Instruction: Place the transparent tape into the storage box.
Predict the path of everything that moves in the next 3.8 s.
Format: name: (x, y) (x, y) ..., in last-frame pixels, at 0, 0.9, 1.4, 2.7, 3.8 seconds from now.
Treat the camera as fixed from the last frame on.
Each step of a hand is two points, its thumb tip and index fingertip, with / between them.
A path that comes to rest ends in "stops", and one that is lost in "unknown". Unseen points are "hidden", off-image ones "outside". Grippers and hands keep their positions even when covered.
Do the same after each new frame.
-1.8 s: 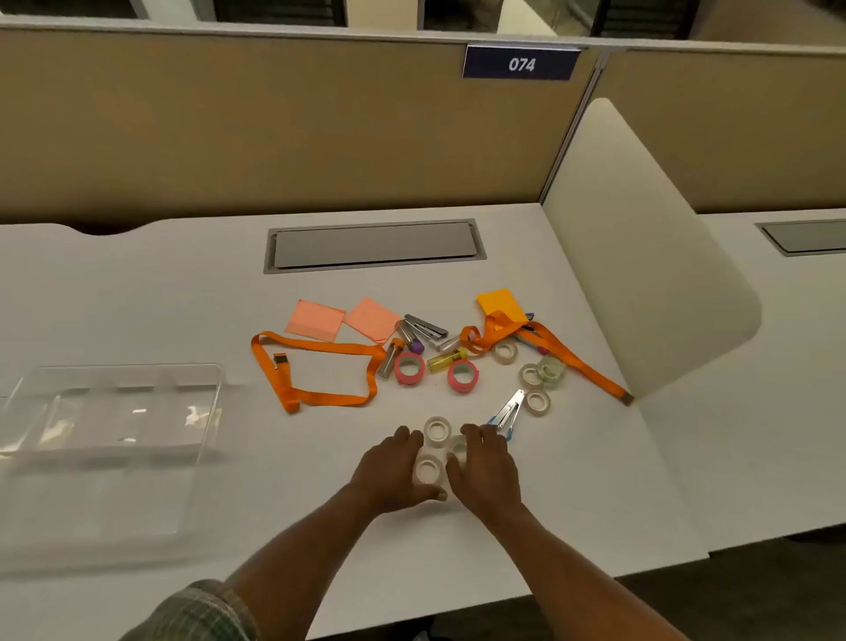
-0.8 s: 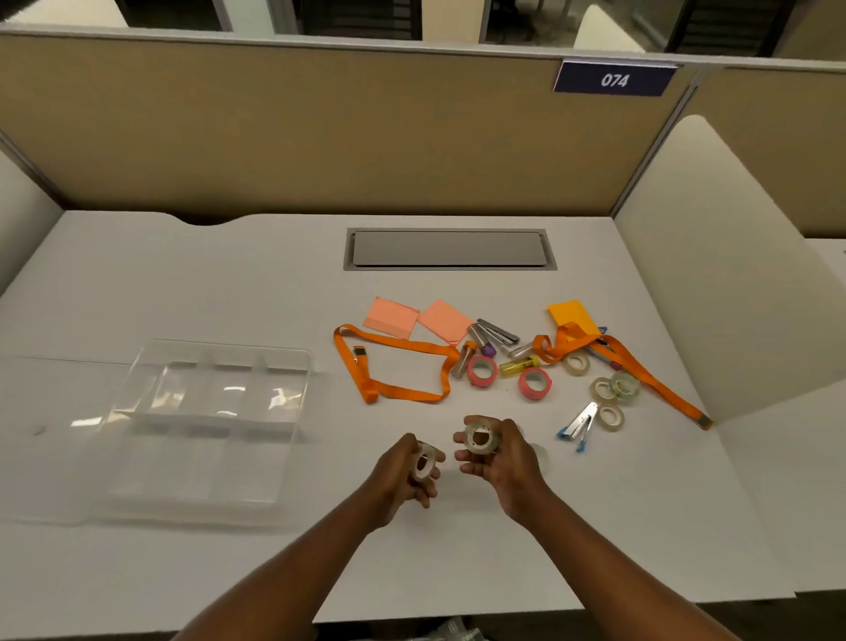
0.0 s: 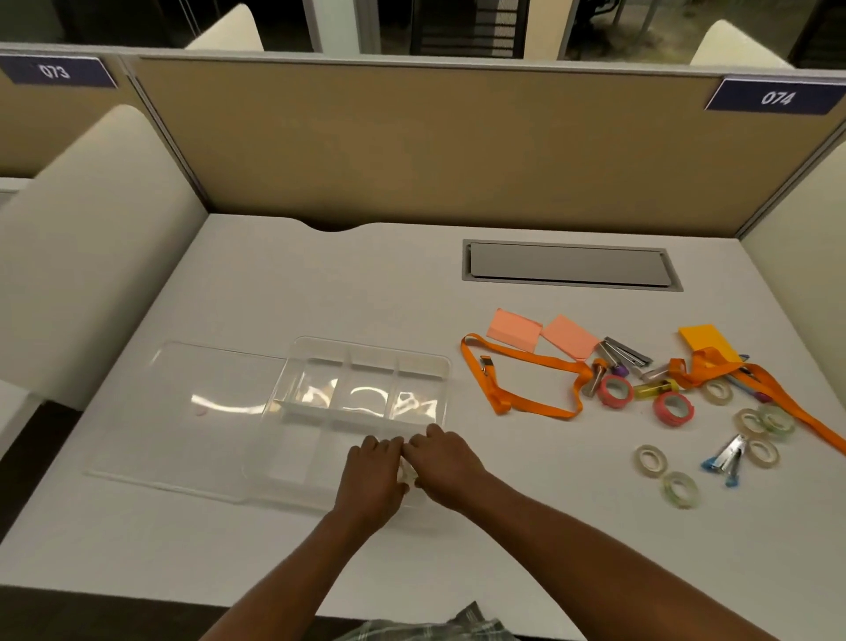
clear tape roll with green core: (407, 469) (438, 456) stops
clear tape roll: (650, 460) (650, 460) (651, 460) (433, 443) (413, 457)
clear tape roll with green core: (681, 489) (681, 489) (674, 481) (457, 431) (417, 454)
left hand: (410, 482)/(404, 442) (515, 476)/(509, 436) (648, 504)/(657, 453) (452, 452)/(437, 424) (577, 471)/(571, 430)
right hand: (418, 470)/(404, 440) (527, 457)/(521, 438) (679, 481)/(683, 453) (449, 443)/(458, 416) (587, 441)/(590, 416)

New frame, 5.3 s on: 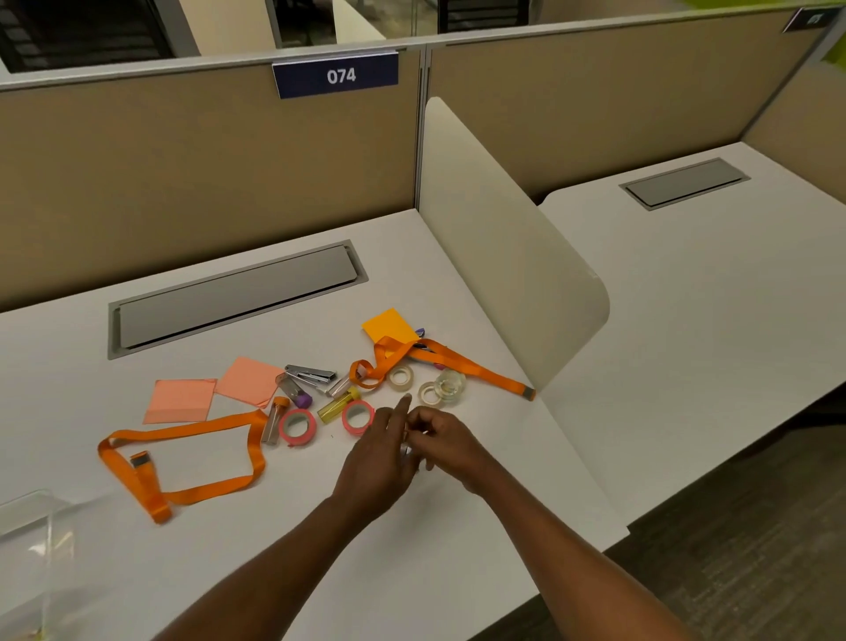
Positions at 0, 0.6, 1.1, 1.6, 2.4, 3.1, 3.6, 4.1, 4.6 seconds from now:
clear tape roll: (407, 434) (361, 462) (334, 471) (199, 547) outside outside stops
clear tape roll with green core: (451, 382) (435, 405) (423, 401) (240, 523) (26, 635) (37, 618) stops
clear tape roll with green core: hidden hidden (410, 425) (410, 425) (410, 425) (410, 425) (413, 429) (416, 432) (363, 449)
left hand: (421, 449)/(412, 402) (379, 464)/(368, 441) (350, 459)/(346, 469) (171, 540)/(200, 535) outside (153, 580)/(134, 546) (321, 508)/(308, 477) (354, 500)/(342, 475) (380, 458)/(361, 412)
right hand: (401, 429)/(400, 431) (431, 413)/(439, 391) (414, 401)/(418, 401) (200, 512)/(195, 521) outside (143, 554)/(145, 545) (371, 439)/(377, 427) (421, 438)/(418, 424) (358, 441)/(355, 448)

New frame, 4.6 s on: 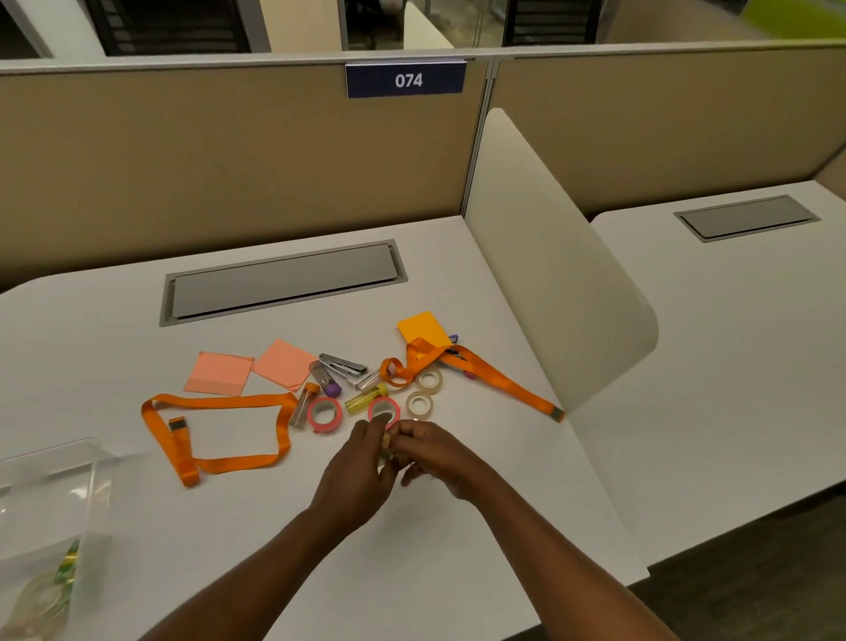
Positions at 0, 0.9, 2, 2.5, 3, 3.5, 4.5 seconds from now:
clear tape roll with green core: (387, 445) (333, 482) (21, 637) (29, 628) outside stops
clear tape roll: (419, 404) (395, 413) (50, 581) (52, 583) (37, 581) stops
clear tape roll: (428, 381) (428, 381) (428, 381) (428, 381) (428, 381) (428, 381) (377, 436)
left hand: (402, 456)/(389, 408) (359, 481)/(331, 459) outside (30, 633)/(0, 593) (153, 561)/(135, 521) (311, 501)/(298, 465) (385, 462)/(353, 410)
right hand: (384, 436)/(380, 443) (381, 420)/(397, 392) (6, 611)/outside outside (136, 535)/(141, 497) (383, 437)/(391, 406) (370, 433)/(374, 439)

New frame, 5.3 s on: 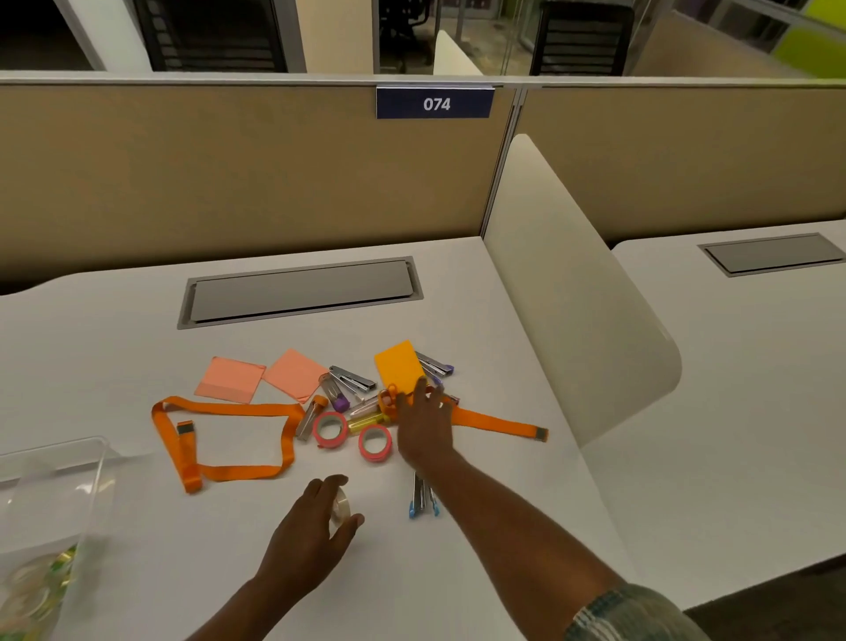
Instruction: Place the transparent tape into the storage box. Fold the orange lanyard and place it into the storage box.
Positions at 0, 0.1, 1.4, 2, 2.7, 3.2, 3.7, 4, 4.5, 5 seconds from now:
clear tape roll: (340, 509) (339, 511) (199, 542) (32, 614) (24, 607) (17, 602) stops
orange lanyard: (225, 439) (225, 439) (225, 439) (225, 439) (225, 439) (225, 439) (184, 456) (184, 379) (275, 384) (240, 417)
orange lanyard: (449, 415) (442, 422) (399, 457) stops
left hand: (365, 513)/(346, 473) (364, 515)/(346, 476) (220, 544)/(198, 508) outside/(12, 602) outside/(14, 601) (111, 636)/(97, 582) (196, 551)/(147, 481) (219, 411)/(209, 406) (189, 410)/(229, 409) (164, 379)/(275, 395)
right hand: (410, 415)/(411, 392) (397, 420)/(401, 403) (222, 576)/(230, 509) (133, 632)/(155, 553) (145, 617)/(159, 550) (228, 500)/(223, 461) (181, 505)/(185, 502) (146, 397)/(135, 396) (362, 339)/(348, 350) (278, 475)/(279, 476)

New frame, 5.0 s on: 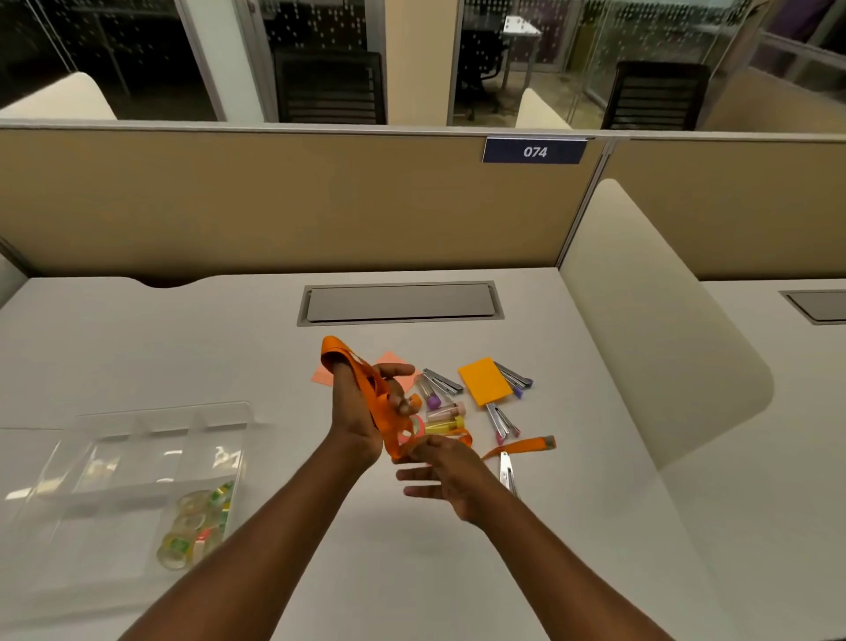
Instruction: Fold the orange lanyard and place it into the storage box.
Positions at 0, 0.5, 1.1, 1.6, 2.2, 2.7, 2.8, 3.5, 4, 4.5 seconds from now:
orange lanyard: (374, 394) (395, 396) (355, 439) (361, 412) (341, 381) (239, 388) (220, 392) (143, 372) (155, 385) (219, 424)
orange lanyard: (509, 448) (509, 448) (472, 447) (460, 345) (362, 328) (245, 393) (220, 398) (141, 365) (155, 370) (219, 415)
left hand: (342, 350)/(414, 374) (397, 376)/(403, 429) (356, 401)/(374, 437) (336, 356)/(367, 380) (353, 366)/(348, 371) (214, 329)/(217, 352) (176, 326)/(186, 348) (91, 381)/(93, 363) (103, 394)/(97, 365) (179, 427)/(183, 411)
right hand: (405, 442)/(401, 446) (398, 422)/(393, 427) (463, 456)/(464, 452) (456, 340)/(459, 330) (358, 306)/(362, 315) (244, 361)/(207, 386) (231, 383)/(180, 414) (102, 347)/(89, 360) (115, 406)/(93, 394) (193, 432)/(184, 430)

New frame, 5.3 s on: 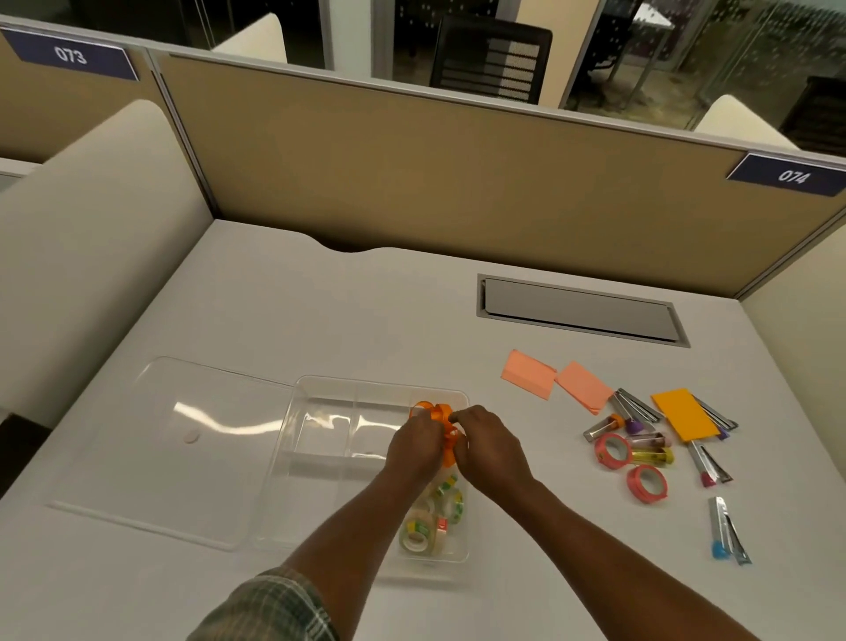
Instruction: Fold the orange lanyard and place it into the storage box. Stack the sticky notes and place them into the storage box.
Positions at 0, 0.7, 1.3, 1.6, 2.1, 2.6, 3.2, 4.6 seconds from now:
orange lanyard: (438, 426) (433, 420) (448, 430) (423, 439) stops
orange lanyard: (446, 428) (441, 420) (452, 428) (428, 429) stops
yellow-orange sticky note pad: (685, 415) (685, 415) (685, 415) (685, 415) (685, 415) (686, 414) (667, 412) (645, 411)
left hand: (444, 433)/(443, 431) (441, 449)/(441, 421) (452, 437)/(447, 406) (513, 460)/(508, 415) (608, 490)/(597, 453) (616, 444)/(601, 416) (631, 411)/(618, 387) (595, 398)/(559, 364)
right hand: (459, 435)/(453, 425) (451, 443)/(444, 413) (468, 437)/(469, 408) (532, 470)/(536, 442) (653, 496)/(651, 474) (711, 433)/(715, 424) (697, 409)/(704, 409) (668, 406)/(665, 408)

